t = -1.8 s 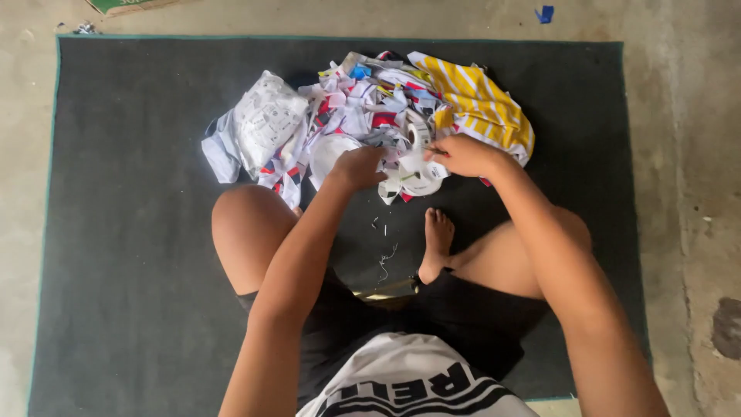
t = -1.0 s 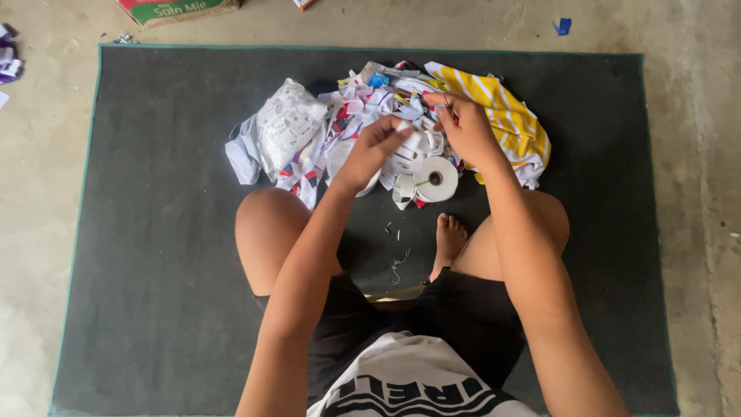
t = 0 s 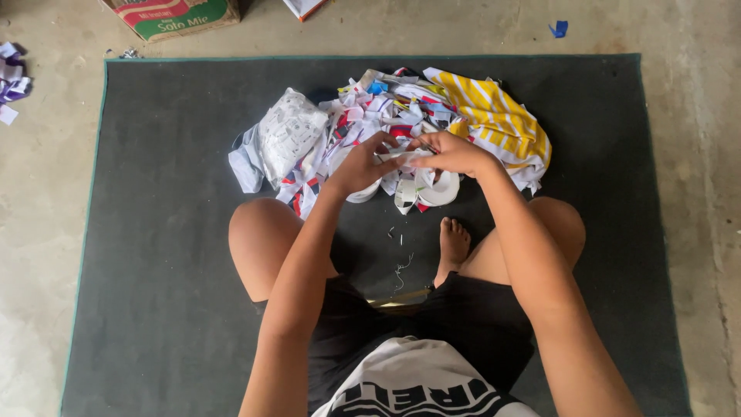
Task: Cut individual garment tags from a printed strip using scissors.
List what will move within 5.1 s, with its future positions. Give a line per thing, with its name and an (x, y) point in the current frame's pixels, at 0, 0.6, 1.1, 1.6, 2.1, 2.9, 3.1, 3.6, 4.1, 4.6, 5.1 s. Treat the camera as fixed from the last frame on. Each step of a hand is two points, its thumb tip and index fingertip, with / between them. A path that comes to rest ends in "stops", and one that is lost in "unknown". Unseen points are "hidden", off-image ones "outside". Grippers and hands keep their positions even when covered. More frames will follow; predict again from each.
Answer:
thread snips with red and green handles: (424, 147) (425, 146) (433, 143) (426, 146) (417, 165) (468, 121) (446, 147) (471, 177) (509, 115) (455, 115) (469, 96)
white printed garment tag strip: (402, 156) (399, 146) (395, 146) (375, 151) (411, 180) (413, 134) (410, 135) (410, 156) (456, 143) (423, 154) (417, 143)
left hand: (406, 162)/(400, 144) (384, 143)/(380, 157) (375, 137)/(366, 153) (356, 147)/(346, 154) (411, 194)/(416, 148) (417, 147)/(412, 149) (432, 128)/(428, 126) (375, 104)/(377, 117) (391, 81)/(405, 98) (416, 141)/(402, 89) (415, 144)/(416, 92)
right hand: (411, 163)/(408, 150) (432, 154)/(421, 135) (437, 155)/(427, 134) (423, 157)/(421, 151) (427, 173)/(425, 173) (446, 129)/(442, 122) (424, 164)/(416, 154) (453, 201)/(421, 197) (481, 129)/(442, 105) (433, 131)/(417, 115) (438, 105)/(423, 88)

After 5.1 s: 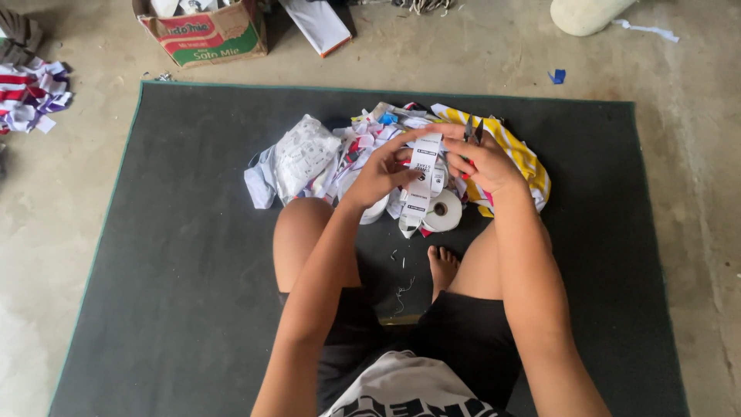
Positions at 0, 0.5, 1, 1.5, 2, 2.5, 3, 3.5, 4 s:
thread snips with red and green handles: (472, 134) (490, 147) (454, 147) (459, 157) (447, 165) (452, 160) (444, 166) stops
white printed garment tag strip: (423, 174) (409, 165) (407, 168) (416, 175) (419, 178) (422, 178) (426, 185) stops
left hand: (421, 174)/(425, 128) (410, 154)/(414, 130) (409, 166)/(409, 135) (420, 172)/(421, 140) (423, 181)/(426, 149) (428, 178)/(430, 146) (429, 184)/(432, 151) stops
right hand: (444, 141)/(431, 125) (468, 156)/(478, 147) (445, 154)/(451, 151) (449, 164)/(461, 162) (443, 171)/(462, 176) (456, 160)/(466, 164) (449, 170)/(459, 174) stops

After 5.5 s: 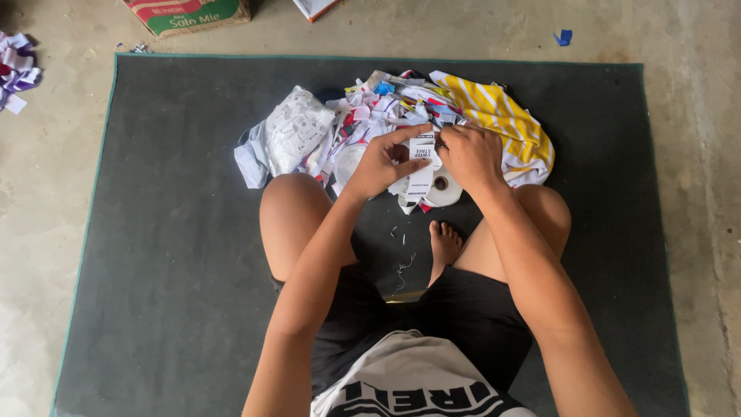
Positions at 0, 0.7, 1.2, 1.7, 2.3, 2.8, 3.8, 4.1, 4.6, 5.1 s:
thread snips with red and green handles: (438, 139) (437, 139) (437, 140) (437, 141) (437, 143) (437, 143) (458, 128) (467, 123) (492, 107) (487, 111)
white printed garment tag strip: (421, 164) (422, 166) (422, 166) (422, 167) (423, 168) (423, 168) (425, 169) (422, 162) (443, 136) (431, 143)
left hand: (427, 166)/(430, 125) (427, 166)/(432, 127) (427, 165)/(433, 126) (428, 168)/(433, 128) (428, 169)/(433, 130) (428, 169)/(434, 130) (430, 171)/(434, 129) (422, 167)/(427, 125) (385, 173)/(390, 137) (375, 168)/(375, 148)
right hand: (447, 146)/(449, 146) (447, 145)/(449, 146) (447, 147)/(447, 146) (446, 148)/(447, 147) (446, 146)/(446, 147) (447, 148)/(447, 146) (435, 138)/(439, 149) (437, 129)/(441, 134) (460, 112)/(464, 119) (457, 115)/(459, 120)

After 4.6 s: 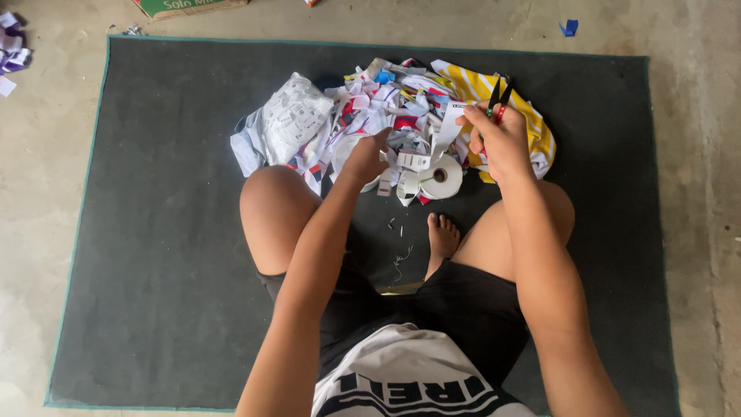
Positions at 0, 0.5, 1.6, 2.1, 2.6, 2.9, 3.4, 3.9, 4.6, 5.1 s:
thread snips with red and green handles: (498, 101) (493, 104) (446, 138) (440, 151) (453, 126) (448, 131) (444, 137) stops
white printed garment tag strip: (447, 130) (435, 136) (411, 132) (402, 137) (408, 138) (412, 142) (421, 155) stops
left hand: (386, 166)/(391, 128) (375, 161)/(376, 140) (407, 129)/(391, 87) (410, 138)/(394, 91) (414, 145)/(404, 99) (415, 147)/(412, 108) (427, 159)/(433, 123) stops
right hand: (465, 105)/(469, 112) (462, 108)/(464, 113) (421, 156)/(429, 159) (421, 172)/(431, 170) (447, 136)/(448, 134) (441, 138)/(450, 136) (448, 140)/(458, 145) (452, 143)/(460, 148) (454, 139)/(460, 147) (448, 141)/(456, 144)

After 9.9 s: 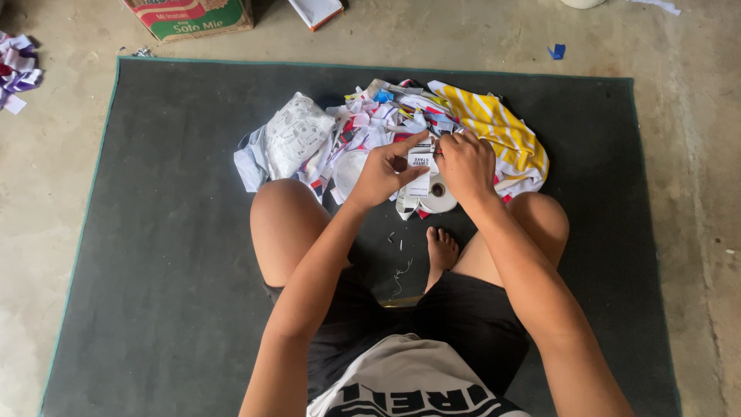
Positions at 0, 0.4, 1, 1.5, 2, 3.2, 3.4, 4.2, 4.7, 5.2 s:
thread snips with red and green handles: (437, 149) (436, 150) (461, 131) (492, 119) (491, 118) (479, 125) (464, 132) (449, 149) (442, 130) (442, 137)
white printed garment tag strip: (419, 167) (420, 167) (425, 169) (446, 144) (445, 145) (438, 155) (430, 164) (407, 155) stops
left hand: (424, 171)/(426, 135) (424, 172)/(427, 135) (425, 177)/(431, 140) (411, 168)/(406, 130) (382, 160)/(381, 138) (416, 159)/(416, 139) (408, 141)/(410, 123) (407, 148)/(405, 119) (399, 148)/(396, 118) (409, 157)/(403, 122)
right hand: (440, 149)/(446, 153) (442, 153)/(447, 153) (440, 137)/(430, 128) (461, 124)/(457, 117) (459, 123)/(458, 121) (449, 133)/(447, 128) (435, 147)/(433, 139) (425, 164)/(419, 155) (434, 143)/(433, 142) (435, 145)/(438, 144)

